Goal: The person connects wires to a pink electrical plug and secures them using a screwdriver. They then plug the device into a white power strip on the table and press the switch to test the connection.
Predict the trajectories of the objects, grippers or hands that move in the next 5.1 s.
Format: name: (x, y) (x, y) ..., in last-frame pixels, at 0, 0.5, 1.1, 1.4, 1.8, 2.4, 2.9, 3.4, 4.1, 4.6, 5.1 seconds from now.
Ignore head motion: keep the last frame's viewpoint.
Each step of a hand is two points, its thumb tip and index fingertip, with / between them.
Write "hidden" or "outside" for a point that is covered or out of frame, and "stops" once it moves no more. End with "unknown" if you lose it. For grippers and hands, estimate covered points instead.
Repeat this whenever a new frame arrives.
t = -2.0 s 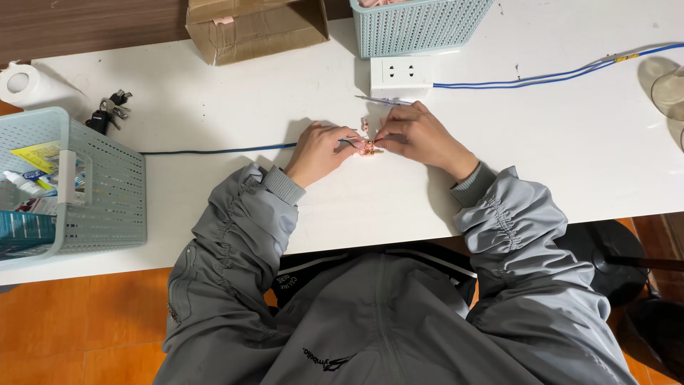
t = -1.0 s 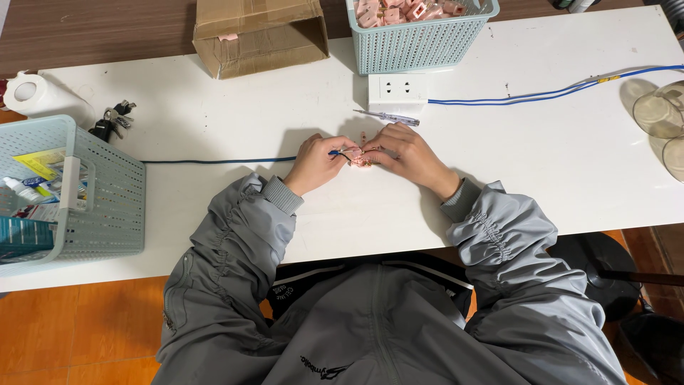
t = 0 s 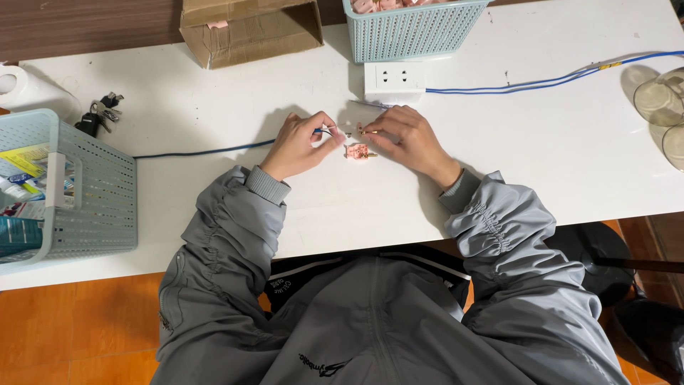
left hand: (345, 139)/(337, 135) (342, 134)/(337, 141) (346, 140)/(341, 146) (347, 141)/(342, 147) (349, 143)/(345, 149) (357, 152)/(353, 127) (352, 163)/(356, 132) (350, 160)/(357, 139) (351, 159)/(355, 144) stops
right hand: (365, 136)/(367, 131) (364, 135)/(365, 130) (363, 138)/(363, 132) (363, 138)/(365, 133) (361, 143)/(362, 137) (361, 147)/(361, 142) (363, 149)/(366, 145) stops

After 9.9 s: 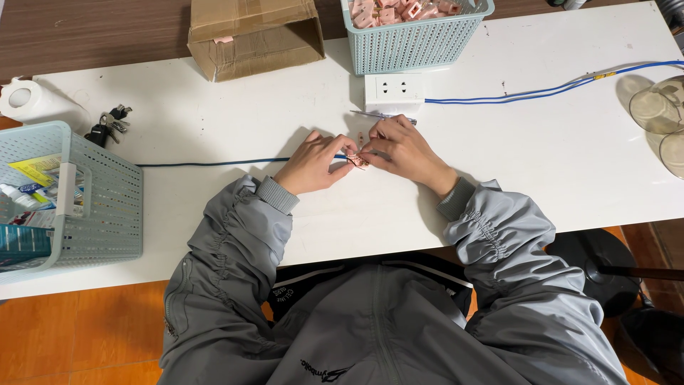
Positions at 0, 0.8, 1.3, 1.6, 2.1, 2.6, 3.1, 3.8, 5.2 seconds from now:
left hand: (351, 168)/(353, 151) (352, 167)/(353, 151) (351, 168)/(353, 152) (351, 168)/(352, 153) (352, 167)/(354, 154) (352, 167)/(355, 154) (355, 168)/(355, 161) (356, 167)/(354, 163) (362, 156)/(356, 154)

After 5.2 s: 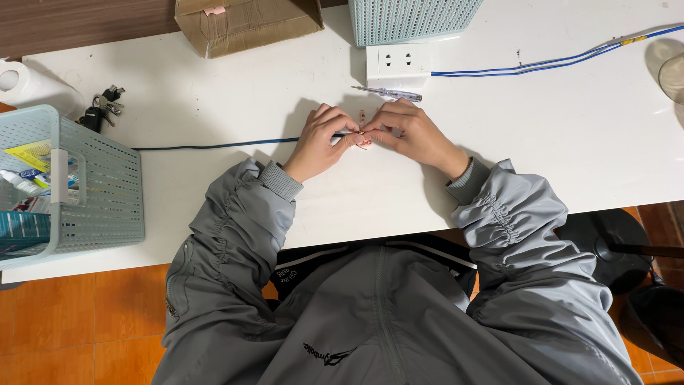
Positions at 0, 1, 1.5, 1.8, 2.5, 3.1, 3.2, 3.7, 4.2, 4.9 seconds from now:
left hand: (364, 136)/(358, 134) (355, 147)/(352, 142) (354, 144)/(352, 141) (357, 141)/(350, 142) (355, 143)/(352, 139) (360, 149)/(356, 141) (363, 150)/(359, 141) (362, 146)/(362, 136) (354, 146)/(359, 137) (354, 145)/(360, 136)
right hand: (365, 136)/(366, 130) (367, 142)/(370, 138) (371, 144)/(371, 139) (373, 144)/(370, 138) (365, 143)/(367, 141) (370, 145)/(370, 143) (370, 146)/(371, 144) (373, 147)/(375, 146) (364, 145)/(363, 139) (364, 143)/(368, 136)

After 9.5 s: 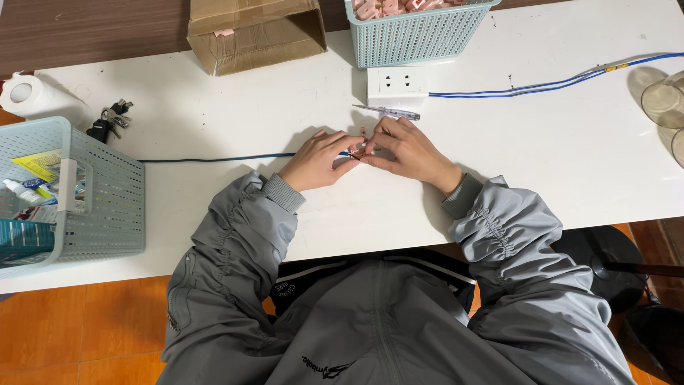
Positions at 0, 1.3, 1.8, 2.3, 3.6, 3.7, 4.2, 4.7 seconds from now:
clear-handled tester screwdriver: (388, 110) (388, 110) (390, 113) (380, 106) (380, 130) (379, 130) (367, 141) (367, 138)
left hand: (355, 162)/(363, 143) (351, 144)/(356, 125) (362, 143)/(358, 124) (365, 155)/(363, 140) (365, 166)/(358, 156) stops
right hand: (362, 161)/(367, 150) (382, 127)/(379, 121) (399, 124)/(398, 108) (396, 116)/(401, 108) (388, 126)/(377, 98) (388, 127)/(376, 100) (369, 144)/(357, 122) (370, 139)/(359, 120)

